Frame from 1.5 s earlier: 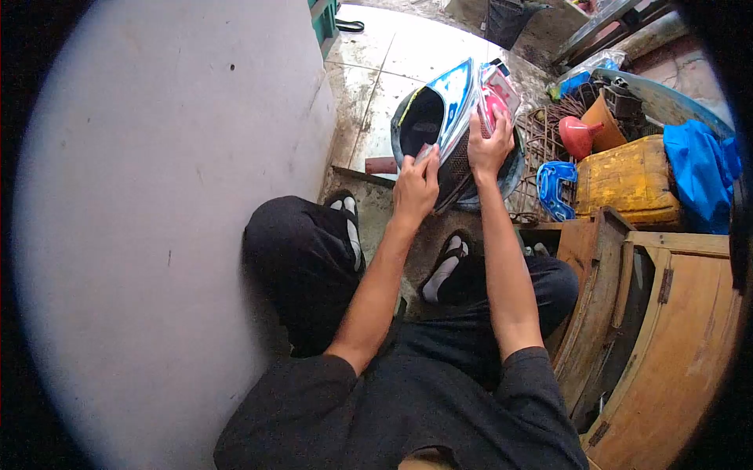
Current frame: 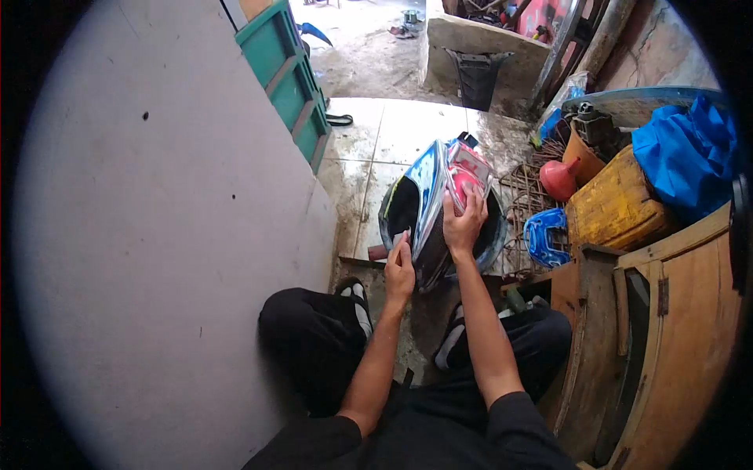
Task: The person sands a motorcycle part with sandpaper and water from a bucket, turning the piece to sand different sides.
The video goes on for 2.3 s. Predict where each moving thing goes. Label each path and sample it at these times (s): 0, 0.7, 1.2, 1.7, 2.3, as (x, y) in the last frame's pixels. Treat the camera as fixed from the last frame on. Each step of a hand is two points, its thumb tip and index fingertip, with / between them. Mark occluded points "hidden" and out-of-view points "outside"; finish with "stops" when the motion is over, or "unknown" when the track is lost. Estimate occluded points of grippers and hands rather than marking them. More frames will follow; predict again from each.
small piece of sandpaper: (405, 236) hidden hidden (414, 205) (427, 218)
left hand: (405, 243)/(404, 232) (434, 203)/(445, 212) (439, 202)/(449, 211) (410, 210)/(413, 207) (438, 237)/(435, 217)

